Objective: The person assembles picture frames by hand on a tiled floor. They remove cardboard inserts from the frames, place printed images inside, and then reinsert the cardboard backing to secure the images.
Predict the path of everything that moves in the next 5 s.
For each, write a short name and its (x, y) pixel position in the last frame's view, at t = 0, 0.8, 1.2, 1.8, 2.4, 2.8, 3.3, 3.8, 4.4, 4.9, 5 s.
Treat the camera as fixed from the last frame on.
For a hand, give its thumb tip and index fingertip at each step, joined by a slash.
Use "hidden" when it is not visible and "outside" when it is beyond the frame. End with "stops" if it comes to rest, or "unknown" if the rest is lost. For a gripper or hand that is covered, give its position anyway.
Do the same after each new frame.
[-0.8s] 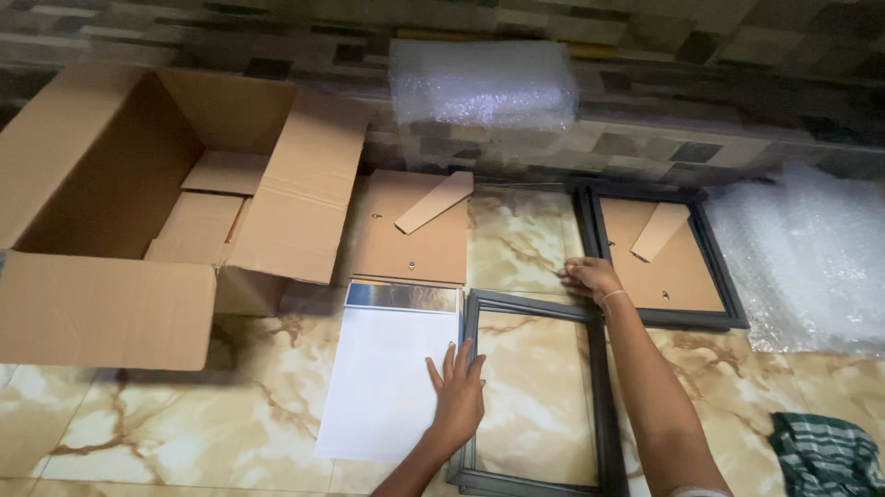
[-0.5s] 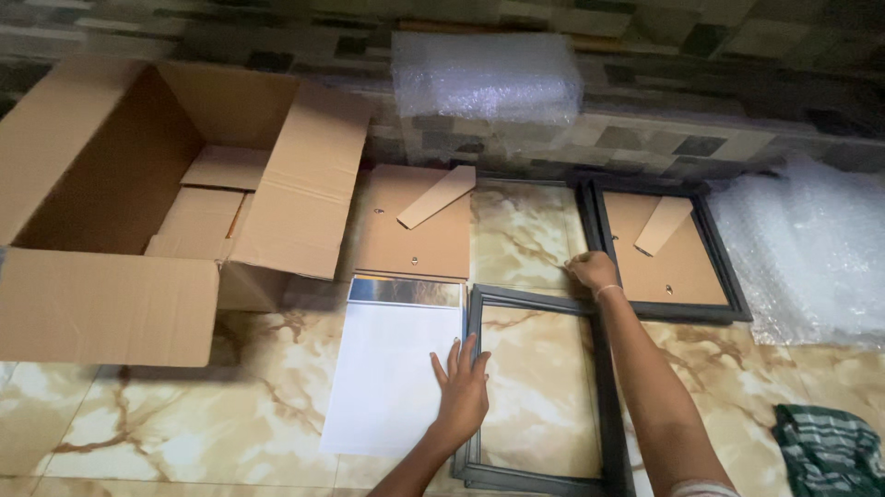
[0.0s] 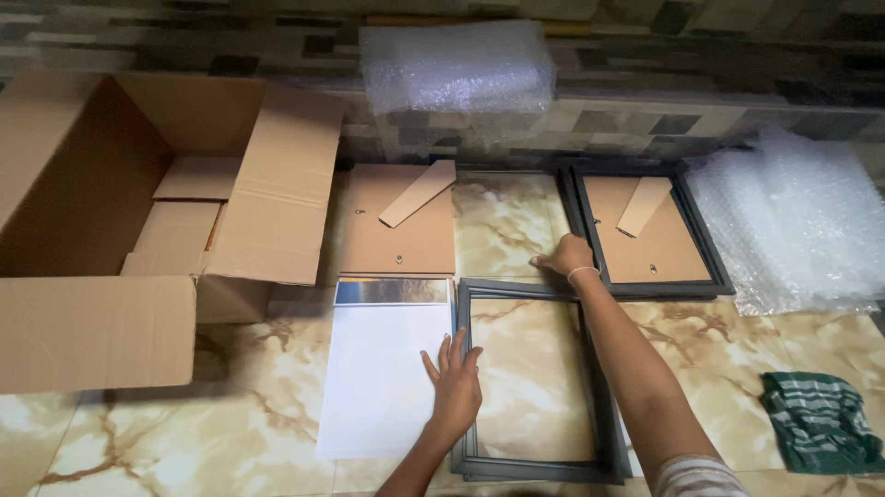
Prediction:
dark gray picture frame: (532, 378) (532, 378) (532, 378) (532, 378) (532, 378) (532, 378) (532, 378) (532, 378) (532, 378) (515, 369) (521, 373)
left hand: (470, 371)/(482, 354) (468, 372)/(482, 355) (467, 376)/(481, 357) (488, 379)/(482, 356) (527, 286)/(510, 266) (525, 290)/(510, 265) (524, 293)/(510, 268) (521, 293)/(508, 270) (470, 346)/(471, 310) (472, 342)/(479, 316) (476, 343)/(482, 317)
right hand: (531, 263)/(563, 260) (531, 261)/(546, 249) (538, 272)/(555, 267) (516, 250)/(524, 226) (496, 184)/(506, 173) (486, 175)/(495, 168) (488, 179)/(496, 176) (495, 214)/(498, 200) (552, 312)/(561, 289) (595, 354)/(600, 320) (595, 353)/(606, 321)

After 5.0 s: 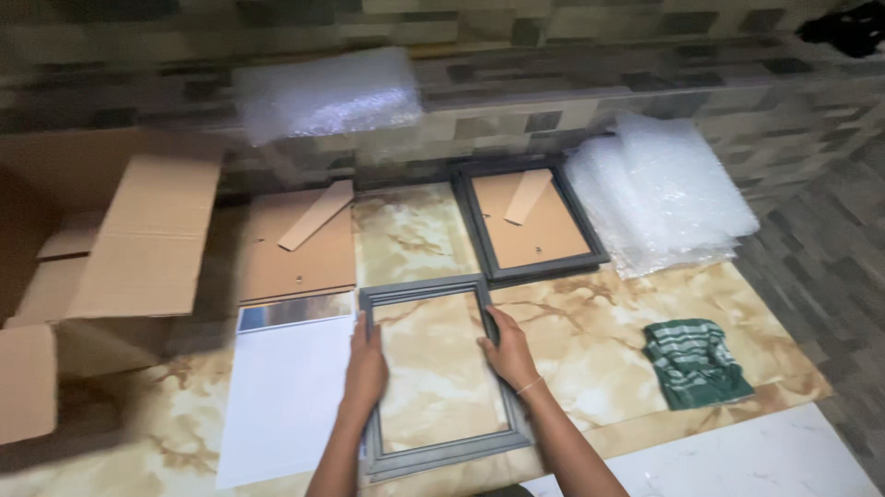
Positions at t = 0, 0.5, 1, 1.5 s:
dark gray picture frame: (528, 218) (531, 220) (528, 214) (494, 283)
left hand: (375, 348)/(379, 323) (470, 339)/(468, 324) (511, 313)/(506, 302) (441, 339)/(433, 327)
right hand: (485, 338)/(491, 306) (591, 254)/(612, 248) (605, 246)/(602, 247) (577, 354)/(576, 322)

